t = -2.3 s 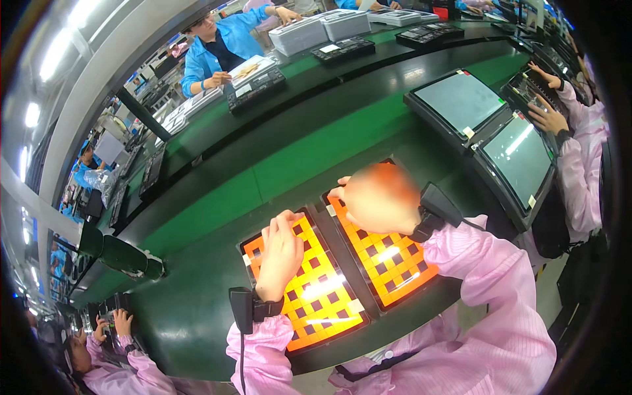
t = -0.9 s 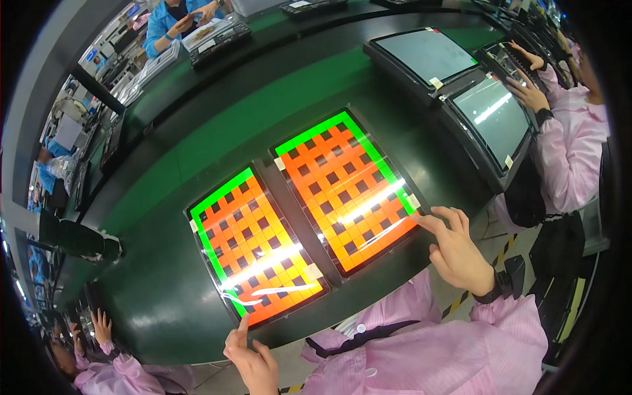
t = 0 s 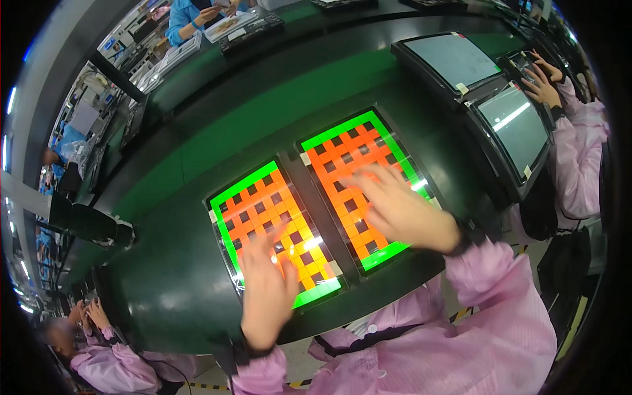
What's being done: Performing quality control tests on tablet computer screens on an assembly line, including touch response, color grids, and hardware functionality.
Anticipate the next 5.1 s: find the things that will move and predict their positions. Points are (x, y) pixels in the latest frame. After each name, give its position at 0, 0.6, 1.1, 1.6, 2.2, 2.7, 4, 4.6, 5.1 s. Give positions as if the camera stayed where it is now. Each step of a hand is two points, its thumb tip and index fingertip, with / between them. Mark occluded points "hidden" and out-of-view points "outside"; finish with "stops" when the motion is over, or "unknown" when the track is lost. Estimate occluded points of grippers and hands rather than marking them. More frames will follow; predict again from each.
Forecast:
left hand: (284, 264)/(275, 228) (312, 292)/(317, 256) (283, 339)/(268, 325) (272, 230)/(268, 198) (281, 244)/(278, 211) (287, 266)/(281, 232) (251, 305)/(237, 281) (270, 330)/(263, 300) (247, 231)/(240, 201)
right hand: (368, 212)/(351, 183) (375, 267)/(362, 239) (405, 259)/(376, 229) (346, 177)/(331, 153) (353, 199)/(342, 180) (369, 219)/(366, 209) (444, 232)/(425, 203) (382, 168)/(365, 148) (409, 264)/(389, 237)

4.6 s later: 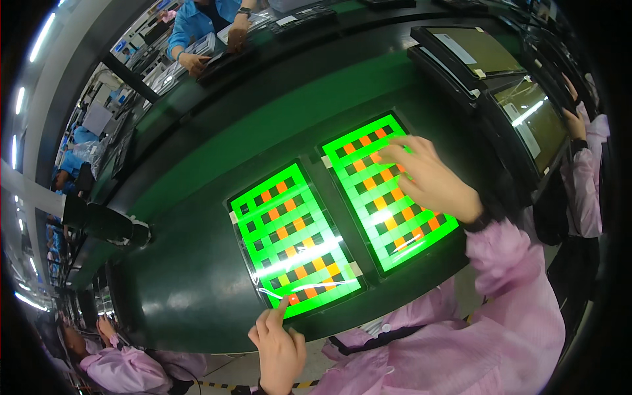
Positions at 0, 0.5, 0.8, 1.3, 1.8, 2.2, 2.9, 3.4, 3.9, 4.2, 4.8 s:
black tray holding two tablets (checker-grid test screens): (341, 215) (341, 215) (341, 215) (341, 215) (341, 215) (341, 215) (341, 215) (208, 279) (171, 279) stops
left hand: (290, 330)/(285, 301) (270, 233)/(264, 203) (311, 320)/(303, 287) (289, 234)/(283, 204) (298, 319)/(287, 291) (325, 312)/(326, 282) (271, 304)/(242, 309) (278, 300)/(250, 308) (433, 268)/(434, 246) (495, 227)/(497, 207) (492, 195)/(481, 168)
right hand: (403, 173)/(387, 154) (426, 267)/(408, 240) (394, 163)/(380, 138) (441, 256)/(425, 229) (441, 223)/(426, 197) (456, 239)/(442, 211) (434, 185)/(424, 171) (324, 255)/(304, 241) (555, 221)/(557, 211) (561, 163)/(563, 153) (556, 182)/(549, 174)

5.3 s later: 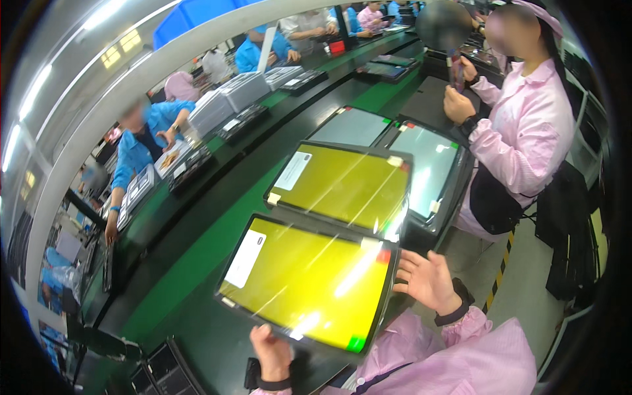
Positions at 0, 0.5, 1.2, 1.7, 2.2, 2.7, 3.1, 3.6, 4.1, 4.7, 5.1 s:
black tray holding two tablets (yellow screens): (324, 229) (269, 317) (263, 313) (263, 313) (263, 313) (263, 313) (263, 313) (263, 313) (263, 313) (263, 313) hidden
black tray holding two tablets (pale white screens): (390, 138) (390, 138) (390, 138) (390, 138) (390, 138) (390, 138) (390, 138) (368, 163) (347, 194) (271, 306) (261, 309)
left hand: (259, 327)/(267, 318) (207, 358)/(215, 353) (225, 325)/(221, 303) outside/(250, 390) (211, 361)/(199, 345) (216, 356)/(199, 336) (396, 335)/(401, 305) (417, 267)/(399, 248) (313, 314)/(311, 301) (198, 373)/(203, 355) (186, 341)/(186, 327)
right hand: (431, 250)/(398, 252) (388, 294)/(364, 298) (314, 259)/(296, 247) (340, 354)/(321, 348) (308, 276)/(289, 265) (328, 273)/(312, 258) (473, 160)/(472, 148) (472, 169)/(463, 170) (457, 227)/(435, 238) (412, 215)/(377, 222) (405, 236)/(375, 255)

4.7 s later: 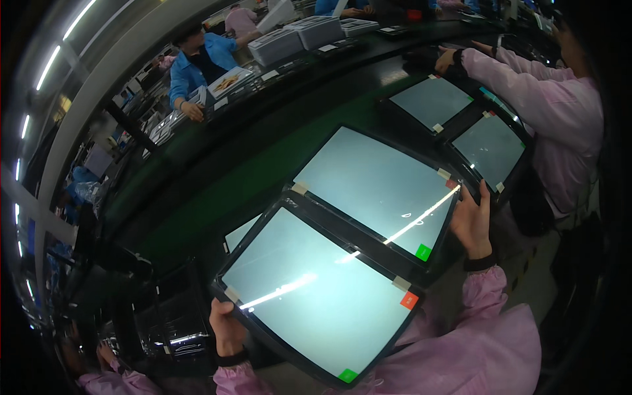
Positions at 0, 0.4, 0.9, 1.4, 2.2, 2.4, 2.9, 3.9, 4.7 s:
black tray holding two tablets (pale white screens): (341, 235) (322, 238) (317, 243) (319, 245) (324, 242) (318, 243) (321, 245) (317, 242) (317, 242)
left hand: (224, 303)/(236, 282) (218, 265)/(220, 249) (275, 320)/(216, 293) (299, 338)/(223, 330) (297, 337)/(224, 328) (296, 337)/(222, 328) (294, 340)/(219, 333) (250, 351)/(227, 333) (244, 350)/(231, 336)
right hand: (485, 181)/(451, 179) (474, 199)/(442, 211) (418, 184)/(411, 171) (372, 139)/(360, 139) (414, 264)/(408, 243) (411, 283)/(409, 274) (428, 199)/(432, 195) (354, 327)/(341, 313) (334, 262)/(335, 259)

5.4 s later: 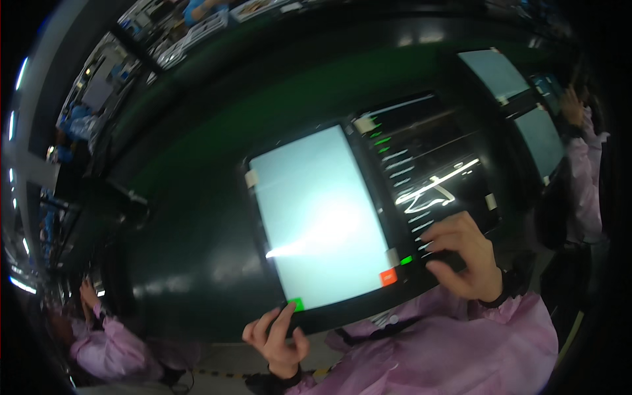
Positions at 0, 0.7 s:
left hand: (295, 332)/(288, 313) (247, 249)/(246, 221)
right hand: (428, 265)/(431, 247) (449, 167)/(433, 151)

